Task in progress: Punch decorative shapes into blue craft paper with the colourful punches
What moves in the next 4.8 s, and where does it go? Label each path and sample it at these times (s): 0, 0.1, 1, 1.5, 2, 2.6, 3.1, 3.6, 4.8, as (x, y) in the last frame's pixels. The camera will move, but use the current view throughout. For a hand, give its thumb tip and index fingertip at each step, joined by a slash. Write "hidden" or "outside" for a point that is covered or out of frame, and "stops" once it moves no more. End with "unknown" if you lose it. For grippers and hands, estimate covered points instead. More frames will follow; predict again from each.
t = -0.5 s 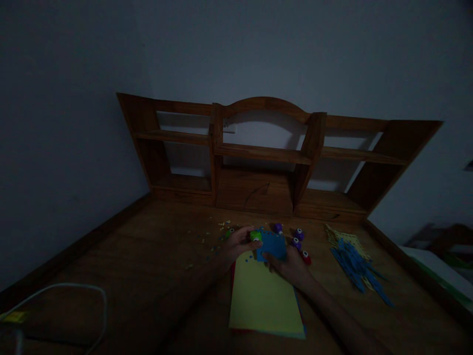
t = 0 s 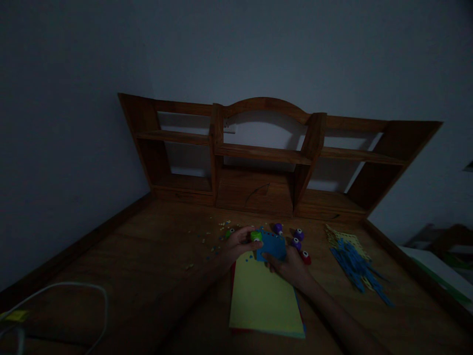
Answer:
blue craft paper: (272, 246) (272, 246) (271, 246) (271, 247) (272, 248) (272, 248) (271, 250) (270, 253) (270, 260)
left hand: (262, 244)/(258, 231) (262, 244)/(258, 231) (261, 244)/(258, 231) (261, 243)/(258, 231) (262, 246)/(259, 232) (263, 249)/(260, 234) (263, 249)/(258, 233) (263, 248)/(260, 235) (266, 258)/(263, 243)
right hand: (266, 253)/(269, 264) (266, 253)/(269, 264) (266, 253)/(269, 265) (266, 254)/(270, 265) (267, 254)/(271, 266) (267, 256)/(272, 266) (266, 257)/(270, 266) (270, 247)/(270, 252) (266, 256)/(265, 247)

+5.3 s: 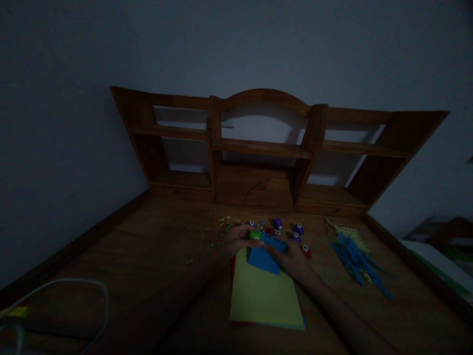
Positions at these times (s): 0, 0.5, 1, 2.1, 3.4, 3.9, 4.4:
blue craft paper: (267, 253) (270, 255) (269, 250) (271, 251) (277, 244) (285, 235) hidden
left hand: (262, 245)/(260, 233) (265, 253)/(261, 237) (264, 245)/(259, 233) (266, 248)/(261, 236) (228, 212)/(227, 224) (228, 219)/(228, 222) (242, 227)/(236, 229)
right hand: (267, 246)/(266, 247) (269, 245)/(270, 248) (269, 243)/(269, 242) (271, 240)/(269, 240) (280, 233)/(278, 233) (292, 227)/(289, 231) unknown

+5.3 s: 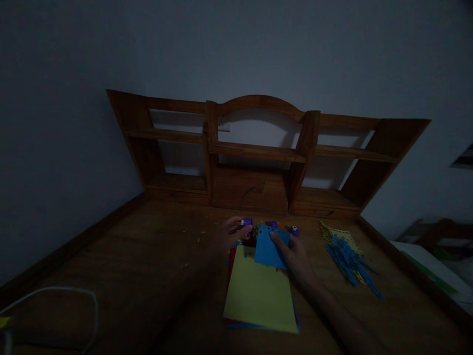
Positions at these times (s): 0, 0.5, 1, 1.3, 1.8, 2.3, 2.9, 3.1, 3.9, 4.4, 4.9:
purple craft punch: (246, 222) (246, 226) (250, 231) (250, 234) (251, 234) (250, 235) (252, 241) stops
left hand: (250, 228)/(248, 225) (251, 232)/(250, 221) (252, 233)/(253, 227) (254, 238)/(253, 229) (252, 237)/(252, 231) (252, 237)/(253, 230) (257, 246)/(256, 237) stops

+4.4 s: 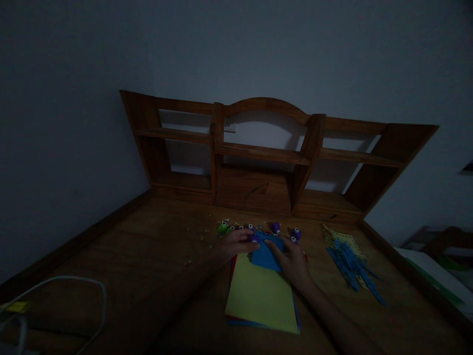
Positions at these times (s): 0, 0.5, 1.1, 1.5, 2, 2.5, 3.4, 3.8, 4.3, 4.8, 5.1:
blue craft paper: (267, 251) (267, 252) (266, 253) (264, 254) (264, 251) (265, 244) (272, 237) stops
purple craft punch: (253, 239) (254, 239) (254, 240) (253, 239) (252, 238) (251, 234) (241, 231) (236, 230) (236, 230) (243, 235) (241, 236)
right hand: (270, 242)/(268, 238) (270, 243)/(269, 239) (269, 244)/(267, 241) (268, 245)/(266, 248) (266, 249)/(268, 260) (268, 245)/(267, 255) (274, 240)/(274, 250) (276, 239)/(275, 250) (275, 240)/(275, 250) (275, 239)/(276, 250) (275, 239)/(278, 253)

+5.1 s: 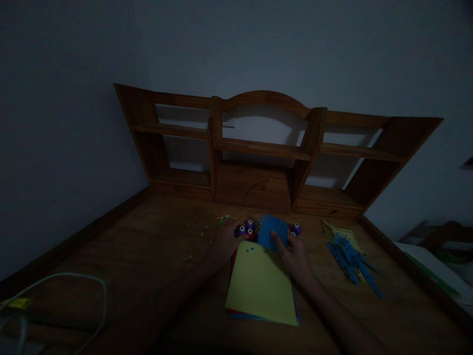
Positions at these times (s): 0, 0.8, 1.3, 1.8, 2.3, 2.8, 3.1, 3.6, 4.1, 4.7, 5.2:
blue craft paper: (273, 233) (322, 212) (317, 215) (313, 217) (316, 220) (311, 218) (310, 219) (300, 222) (321, 217) (303, 221) (318, 220)
purple craft punch: (276, 223) (276, 223) (276, 223) (276, 223) (276, 223) (276, 220) (273, 215) (250, 202) (261, 215) (265, 217) (257, 221)
left hand: (247, 235)/(247, 227) (242, 237)/(246, 231) (276, 249)/(275, 244) (287, 253)/(283, 245) (279, 212)/(279, 213) (284, 231)/(278, 224) (282, 224)/(276, 220) (256, 202)/(253, 198) (262, 224)/(267, 217) (273, 224)/(276, 222) (277, 235)/(277, 231)
right hand: (275, 235)/(278, 248) (322, 217)/(319, 226) unknown

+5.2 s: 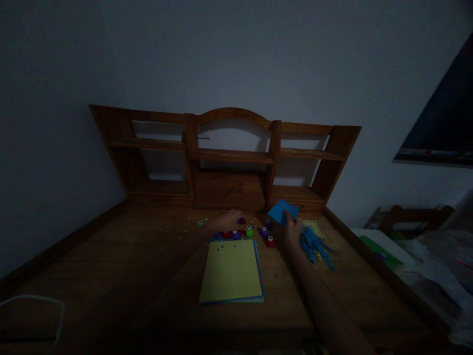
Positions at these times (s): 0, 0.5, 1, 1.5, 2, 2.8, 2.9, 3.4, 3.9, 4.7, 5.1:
blue craft paper: (283, 213) (282, 214) (278, 213) (277, 216) (259, 220) (245, 228) (245, 228) (245, 229) (244, 229) stops
red craft punch: (270, 242) (270, 242) (270, 242) (270, 236) (224, 219) (226, 226) (226, 227) (225, 227) (220, 224) (224, 229) (225, 231)
left hand: (248, 229)/(249, 227) (246, 237)/(247, 231) (257, 231)/(256, 223) (276, 243)/(273, 238) (222, 219)/(227, 214) (226, 230)/(230, 222) (226, 230)/(230, 223) (227, 233)/(227, 225) (216, 220)/(221, 221) (226, 231)/(227, 231) (226, 234)/(227, 233)
right hand: (287, 212)/(285, 219) (286, 212)/(283, 219) (283, 212)/(281, 219) (282, 213)/(281, 222) (262, 218)/(262, 227) (245, 227)/(249, 238) (246, 226)/(250, 237) (245, 228)/(246, 235) stops

